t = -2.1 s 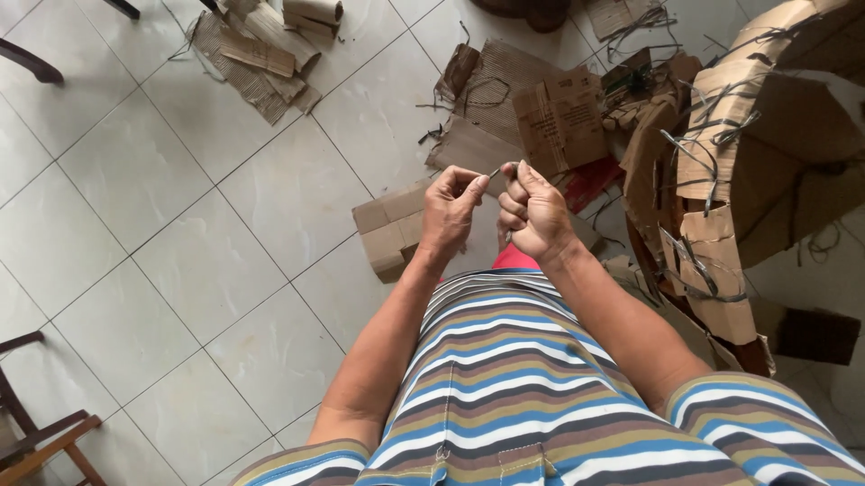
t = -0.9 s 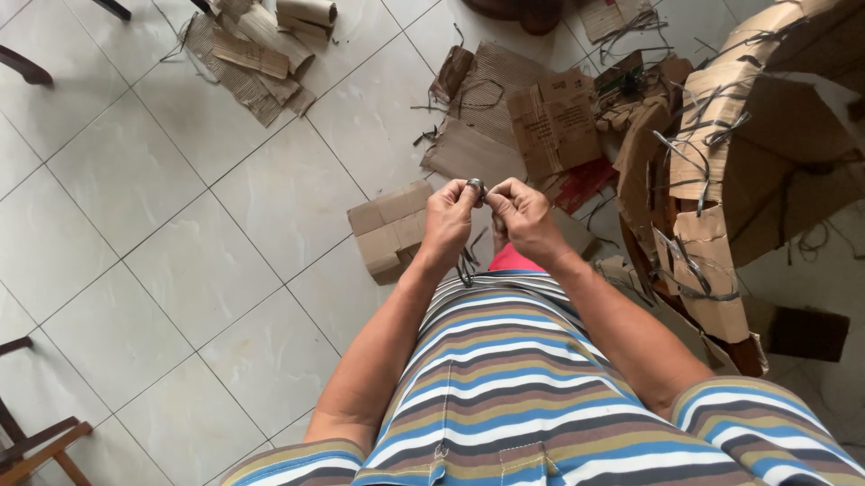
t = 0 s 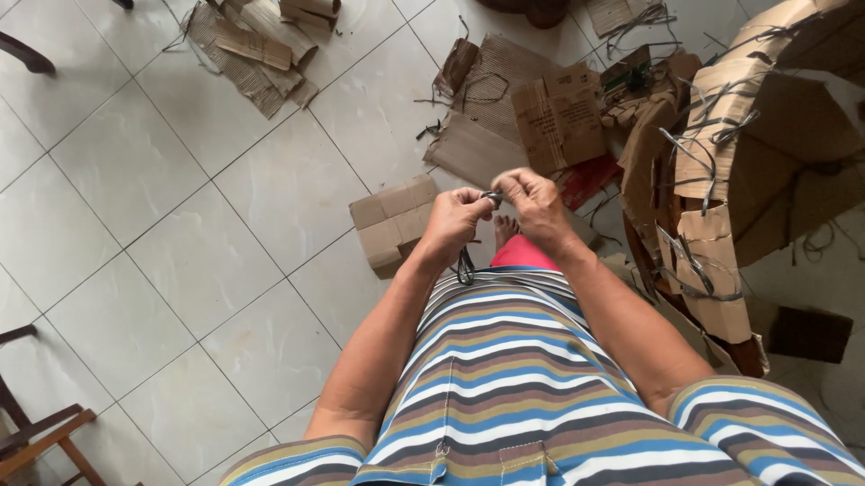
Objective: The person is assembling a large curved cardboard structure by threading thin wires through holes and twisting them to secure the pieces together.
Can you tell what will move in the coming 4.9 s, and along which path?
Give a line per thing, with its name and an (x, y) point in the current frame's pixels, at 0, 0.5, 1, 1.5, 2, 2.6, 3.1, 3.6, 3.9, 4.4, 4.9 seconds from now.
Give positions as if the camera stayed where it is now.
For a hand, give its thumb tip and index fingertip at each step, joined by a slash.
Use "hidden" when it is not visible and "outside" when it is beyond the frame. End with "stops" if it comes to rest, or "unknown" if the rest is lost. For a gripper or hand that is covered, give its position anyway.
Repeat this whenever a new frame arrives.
grey plastic twine: (492, 197) (490, 187) (495, 202) (547, 190) (636, 140) (634, 25) outside outside outside outside (858, 18)
left hand: (494, 205)/(492, 204) (497, 194)/(491, 195) (494, 190)/(497, 198) (550, 187)/(551, 197) (625, 154)/(618, 166) outside outside outside outside outside outside
right hand: (499, 177)/(492, 187) (497, 195)/(492, 194) (503, 199)/(493, 193) (560, 190)/(549, 187) (659, 113)/(643, 120) (616, 93)/(638, 42) (761, 24)/(750, 28) outside outside outside (805, 83)/(793, 95)

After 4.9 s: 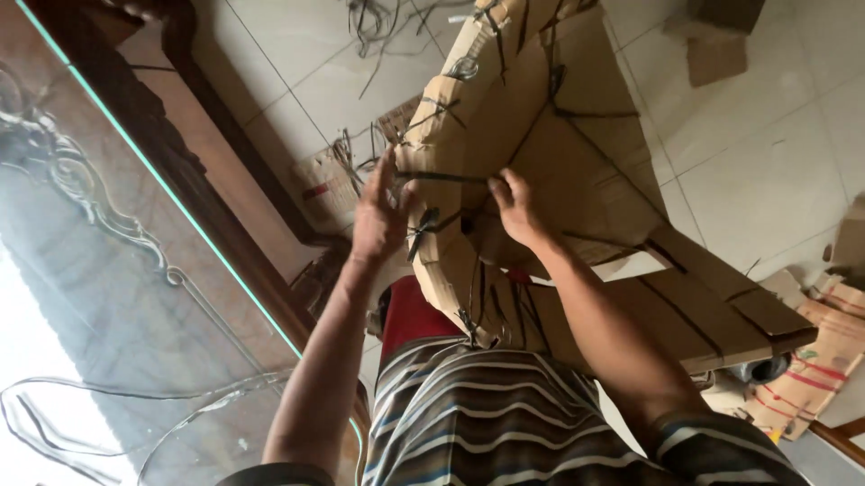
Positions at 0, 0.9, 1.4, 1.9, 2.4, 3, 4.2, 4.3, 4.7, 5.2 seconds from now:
grey plastic twine: (445, 177) (431, 205) (461, 233) (477, 225) (474, 218) (411, 211) (450, 153) (462, 148) (488, 178) (480, 210)
left hand: (414, 174)/(391, 141) (395, 169)/(409, 181) (411, 206)/(419, 216) (433, 199)/(435, 188) (403, 171)/(418, 175) (340, 190)/(364, 198) (330, 215)/(351, 219) (333, 213)/(355, 221) (379, 213)/(402, 227) (433, 193)/(435, 203)
right hand: (489, 181)/(495, 176) (469, 185)/(470, 183) (474, 178)/(470, 182) (491, 163)/(498, 156) (481, 200)/(488, 178) (514, 174)/(526, 153) (473, 168)/(475, 167) (482, 167)/(483, 166) (494, 168)/(494, 167) (508, 197)/(500, 179)

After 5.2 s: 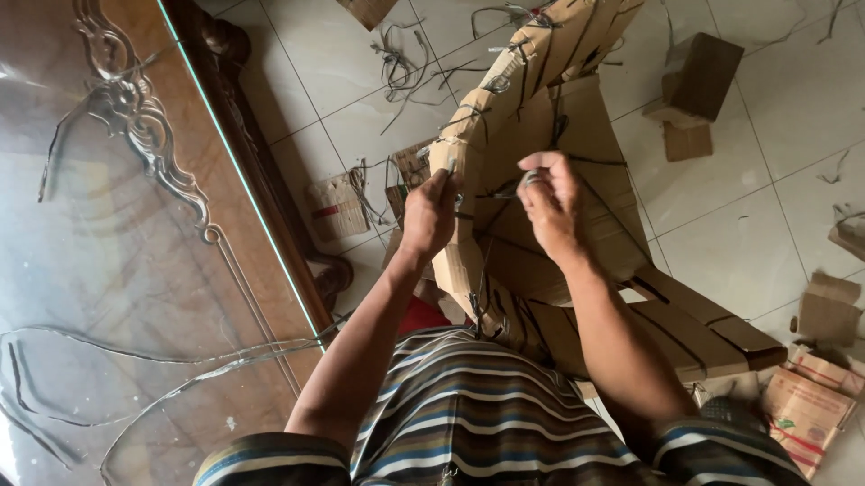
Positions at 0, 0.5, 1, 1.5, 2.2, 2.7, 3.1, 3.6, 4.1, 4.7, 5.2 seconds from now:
grey plastic twine: (500, 194) (437, 198) (452, 188) (455, 178) (455, 191) (454, 193) (448, 178) (451, 181) (455, 182) (452, 183) (460, 186)
left hand: (460, 178)/(459, 191) (474, 173)/(477, 185) (458, 173)/(472, 196) (442, 161)/(462, 175) (441, 191)/(455, 175) (441, 182)/(449, 173) (433, 179)/(437, 173) (412, 188)/(411, 191) (400, 151)/(406, 166) (384, 153)/(395, 162) (432, 185)/(426, 187)
right hand: (526, 181)/(521, 164) (429, 200)/(411, 182) (463, 164)/(459, 159) (472, 158)/(467, 167) (477, 189)/(472, 184) (448, 183)/(443, 189) (461, 169)/(458, 169) (497, 174)/(496, 177) (483, 186)/(480, 195) (488, 190)/(480, 200) (490, 194)/(483, 203)

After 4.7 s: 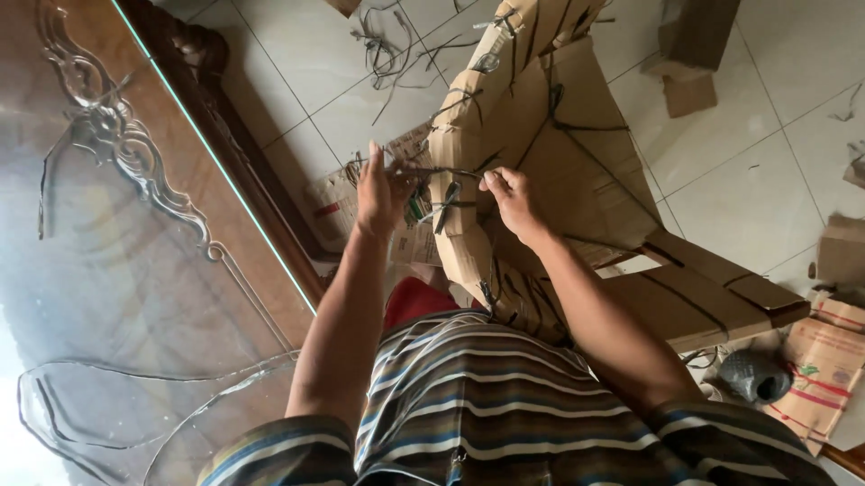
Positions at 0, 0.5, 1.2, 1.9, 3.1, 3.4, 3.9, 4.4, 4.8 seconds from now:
left hand: (378, 147)/(390, 155) (430, 176)/(424, 177) (431, 146)/(429, 146) (455, 172)/(449, 185) (451, 162)/(450, 172) (447, 159)/(453, 162) (453, 154)/(456, 151) (444, 179)/(438, 136) (442, 176)/(438, 135)
right hand: (488, 174)/(480, 184) (491, 177)/(484, 187) (487, 182)/(484, 192) (460, 138)/(455, 145) (458, 174)/(452, 139) (445, 177)/(447, 164) (438, 172)/(442, 170) (450, 162)/(452, 159) (448, 168)/(451, 172)

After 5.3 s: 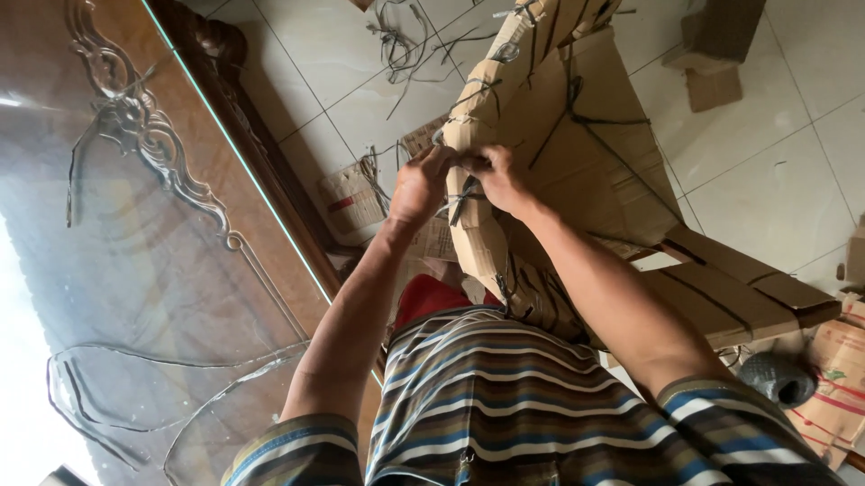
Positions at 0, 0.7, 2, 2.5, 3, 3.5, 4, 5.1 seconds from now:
grey plastic twine: (457, 158) (460, 161) (468, 164) (468, 168) (481, 171) stops
left hand: (454, 159)/(458, 159) (460, 167)/(459, 170) (463, 170)/(456, 171) (446, 181)/(442, 182) (424, 202)/(428, 200) (473, 281)/(463, 275) (499, 329)/(501, 321) (564, 396)/(567, 391)
right hand: (452, 161)/(451, 165) (461, 164)/(460, 170) (473, 160)/(472, 160) (497, 168)/(506, 159) (491, 280)/(504, 260) (519, 308)/(509, 278) (547, 337)/(536, 293) (610, 390)/(596, 367)

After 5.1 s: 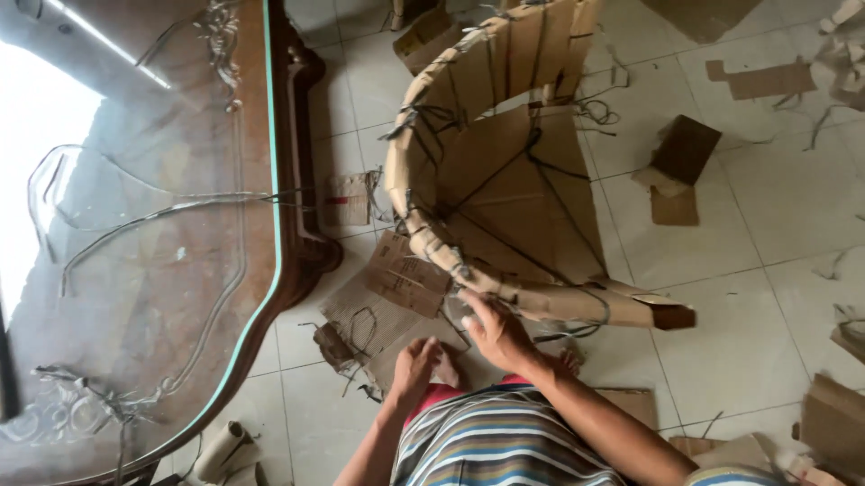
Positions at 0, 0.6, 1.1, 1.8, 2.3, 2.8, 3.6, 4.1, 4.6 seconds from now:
curved cardboard-wrapped chair: (500, 182) (501, 183) (505, 182) (499, 187) (528, 185) (522, 189) (498, 214) (487, 220) (508, 195)
left hand: (434, 340)/(441, 347) (511, 285)/(483, 303) (508, 294)/(486, 306) (496, 299)/(477, 309) (574, 287)/(536, 329) (586, 312)/(564, 344) (547, 358)/(519, 389) (540, 368)/(518, 404) (601, 257)/(575, 267)
right hand: (467, 320)/(462, 295) (652, 377)/(637, 365) (663, 367)/(648, 358) (705, 271)/(687, 265) (714, 246)/(696, 245) (769, 176)/(749, 178) (766, 189)/(752, 195) (750, 150)/(739, 156) (738, 139)/(726, 145)

